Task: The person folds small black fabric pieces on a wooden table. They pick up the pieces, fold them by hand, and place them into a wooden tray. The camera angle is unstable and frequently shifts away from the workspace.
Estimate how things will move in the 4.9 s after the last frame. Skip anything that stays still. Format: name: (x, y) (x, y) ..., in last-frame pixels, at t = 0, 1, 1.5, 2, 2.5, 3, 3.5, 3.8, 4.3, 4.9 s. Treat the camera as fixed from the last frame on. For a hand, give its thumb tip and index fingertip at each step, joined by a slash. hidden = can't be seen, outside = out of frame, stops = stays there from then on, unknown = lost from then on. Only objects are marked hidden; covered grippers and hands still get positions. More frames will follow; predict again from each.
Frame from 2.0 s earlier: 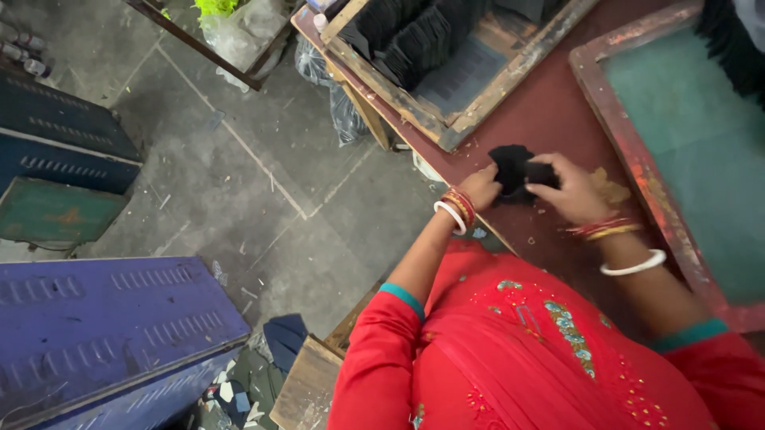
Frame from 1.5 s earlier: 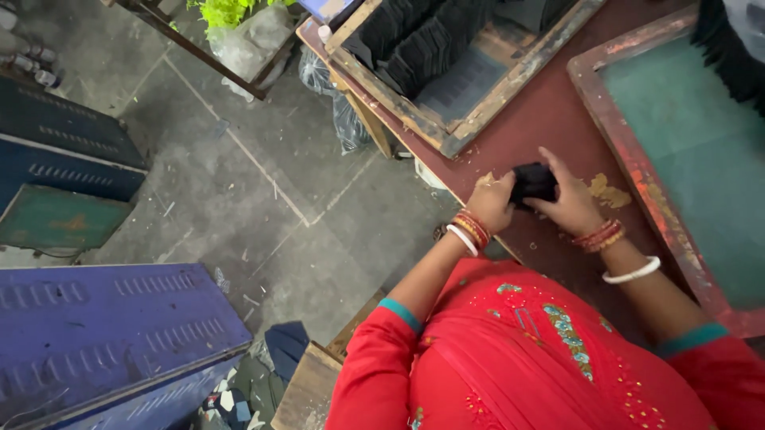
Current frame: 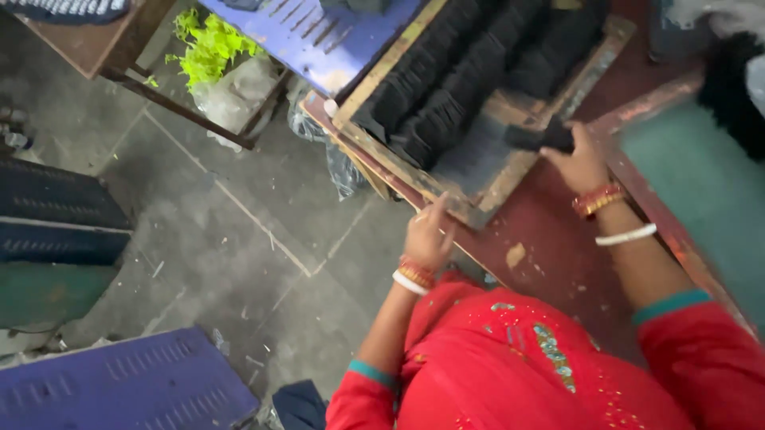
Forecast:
stack of black fabric pieces: (538, 139) (460, 110) stops
clear plastic bag: (747, 60) (747, 60) outside (762, 32) outside outside outside stops
left hand: (450, 227)/(446, 192) (416, 270)/(417, 247) (416, 266)/(419, 249) (423, 289)/(432, 272) (403, 331)/(408, 321) (418, 328)/(423, 316) (485, 305)/(495, 291) (660, 242)/(673, 210) (734, 158)/(723, 150) (679, 155)/(677, 147)
right hand: (542, 150)/(564, 125) (601, 133)/(622, 111) outside (757, 64)/outside outside outside outside (755, 179)/outside outside outside

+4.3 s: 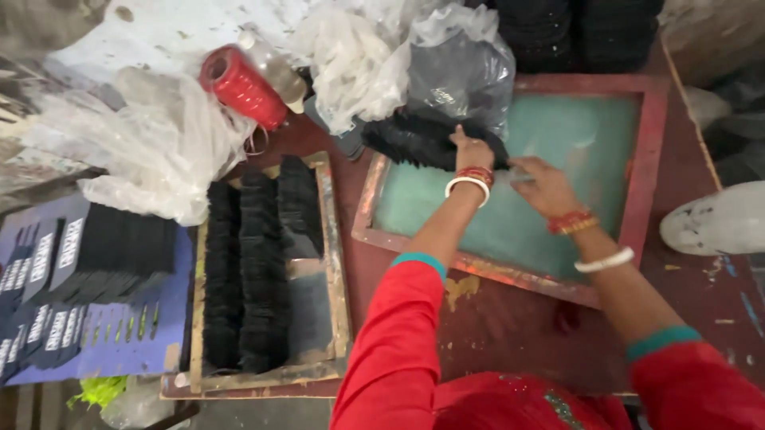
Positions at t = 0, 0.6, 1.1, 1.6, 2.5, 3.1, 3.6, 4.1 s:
bunch of black fabric cutouts: (484, 149) (454, 174) (356, 352) (336, 342) (309, 288) stops
small dark red cloth wad: (567, 318) (567, 318) (567, 318) (473, 306) (449, 286) (468, 289) (542, 259) hidden
black fabric piece: hidden hidden hidden hidden (433, 279) (444, 274) (355, 274) (313, 273)
left hand: (483, 149)/(477, 145) (448, 165)/(445, 159) (373, 324)/(357, 296) (396, 318)/(362, 278) (430, 298)/(418, 276) (437, 290)/(428, 272) (384, 295)/(362, 281) (543, 270)/(537, 237)
right hand: (516, 182)/(514, 160) (593, 327)/(589, 311) (494, 331)/(482, 318) (485, 301)/(473, 291) (456, 292)/(450, 281) (475, 292)/(470, 285) (547, 266)/(545, 255) unknown

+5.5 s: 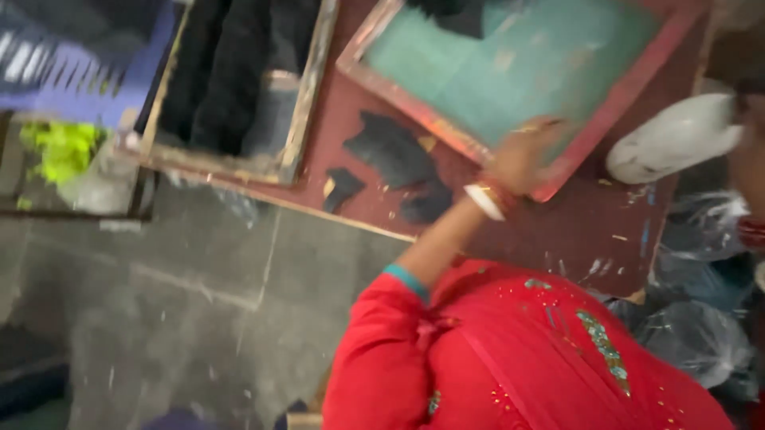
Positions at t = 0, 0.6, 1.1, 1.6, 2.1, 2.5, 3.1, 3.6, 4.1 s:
small dark red cloth wad: hidden (485, 171) (497, 196) (504, 183) (487, 198) (477, 183) (511, 190) (534, 187) (543, 193)
black fabric piece: (427, 203) (466, 174) (445, 174) (339, 155) (339, 155) (339, 155) (339, 155) (339, 155) hidden
black fabric piece: hidden hidden hidden (476, 185) (477, 176) (472, 164) (466, 179) (484, 196) (369, 162)
left hand: (563, 166)/(565, 124) (463, 199)/(458, 181) (454, 199)/(449, 183) (451, 197)/(442, 177) (466, 199)/(461, 181) (457, 177)/(445, 173) (456, 199)/(448, 176) (452, 208)/(451, 198) (404, 173)/(389, 157)
right hand: (692, 139)/(688, 131) (493, 178)/(487, 170) (508, 202)/(498, 194) (512, 188)/(506, 179) (499, 204)/(486, 197) (489, 191)/(480, 183) (517, 202)/(510, 194) (539, 194)/(536, 187) (547, 195)/(545, 190)

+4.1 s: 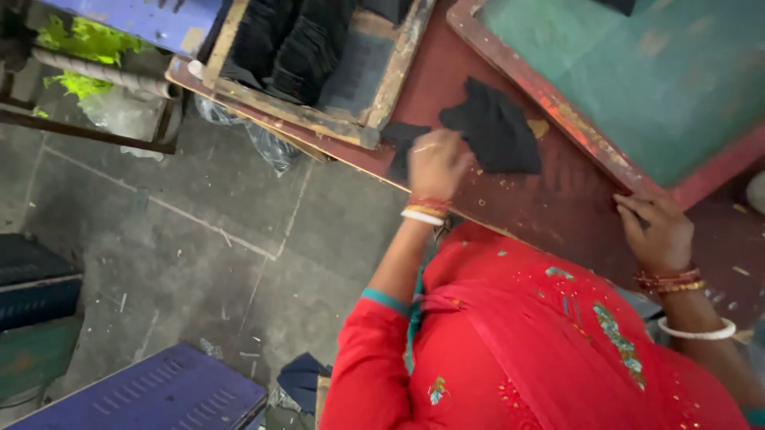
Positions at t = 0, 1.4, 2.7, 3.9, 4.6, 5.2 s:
small dark red cloth wad: (618, 202) (539, 171) (635, 169) (567, 177) (577, 186) (528, 164)
black fabric piece: (428, 143) (411, 147) (411, 147) hidden hidden hidden
black fabric piece: hidden (543, 215) (560, 216) (392, 131) stops
left hand: (468, 160)/(454, 140) (522, 183)/(518, 161) (542, 230)/(541, 224) (523, 186)/(514, 152) (492, 174)/(482, 155) (518, 180)/(518, 164)
right hand: (622, 205)/(621, 200) (547, 181)/(543, 173) (645, 180)/(641, 172) (571, 187)/(566, 178) (580, 194)/(576, 185) (538, 172)/(530, 164)

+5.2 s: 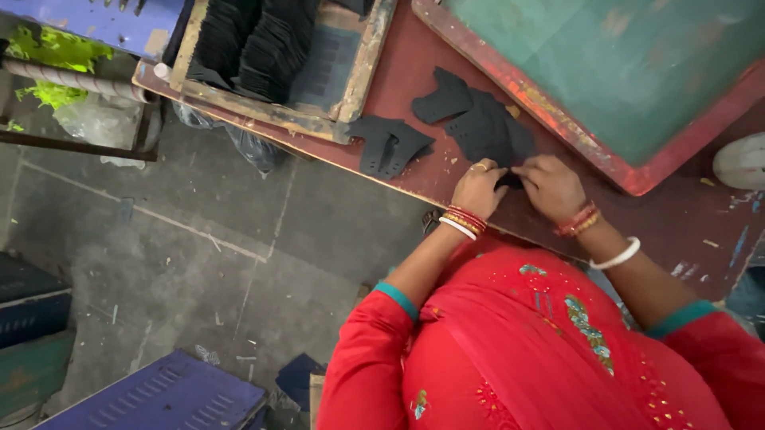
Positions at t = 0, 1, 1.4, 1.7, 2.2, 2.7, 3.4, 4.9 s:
small dark red cloth wad: (515, 171) (520, 160) (545, 203) (526, 186) (541, 206) (518, 173) (552, 194) (518, 170)
left hand: (506, 187)/(505, 171) (508, 186)/(507, 166) (452, 173)/(434, 151) (504, 196)/(500, 169) (494, 193)/(486, 176) (503, 187)/(503, 165) (446, 169)/(425, 147) (505, 199)/(501, 186)
right hand: (525, 179)/(516, 171) (527, 173)/(520, 166) (554, 208)/(549, 199) (533, 194)/(527, 185) (548, 216)/(542, 207) (525, 182)/(518, 174) (559, 200)/(554, 192) (527, 183)/(520, 176)

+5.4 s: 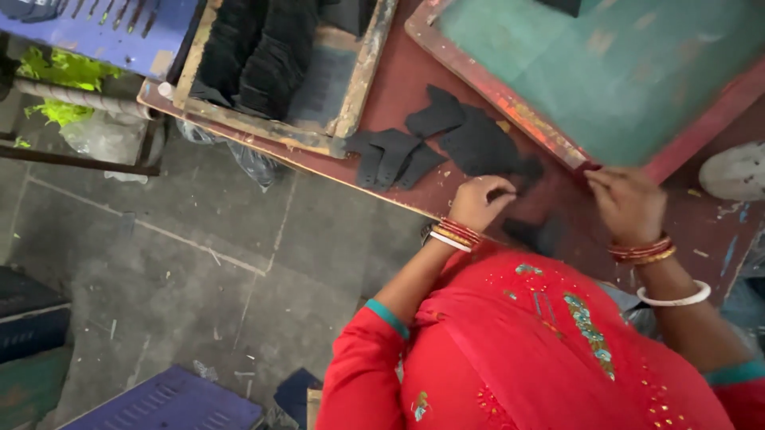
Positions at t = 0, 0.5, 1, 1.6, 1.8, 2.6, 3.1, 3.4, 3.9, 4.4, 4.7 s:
small dark red cloth wad: (588, 171) (592, 180) (573, 191) (518, 171) (526, 189) (549, 183) (530, 181) (566, 202) (551, 174) (532, 190) (569, 201)
black fabric piece: (534, 233) (523, 215) (387, 142) (370, 146) (370, 146) hidden hidden hidden hidden hidden hidden
left hand: (511, 201)/(511, 194) (497, 220)/(498, 212) (412, 162)/(392, 147) (503, 199)/(503, 183) (502, 197)/(500, 182) (489, 187)/(477, 167) (510, 190)/(507, 174) (471, 182)/(469, 177) (516, 190)/(508, 166) (508, 197)/(505, 175) (432, 170)/(433, 168)
right hand: (591, 181)/(591, 176) (600, 194)/(597, 186) (577, 195)/(574, 188) (526, 182)/(518, 175) (533, 198)/(524, 191) (555, 189)/(552, 182) (539, 187)/(530, 182) (572, 208)/(569, 201) (557, 182)/(554, 175) (537, 195)/(534, 191) (573, 208)/(569, 199)

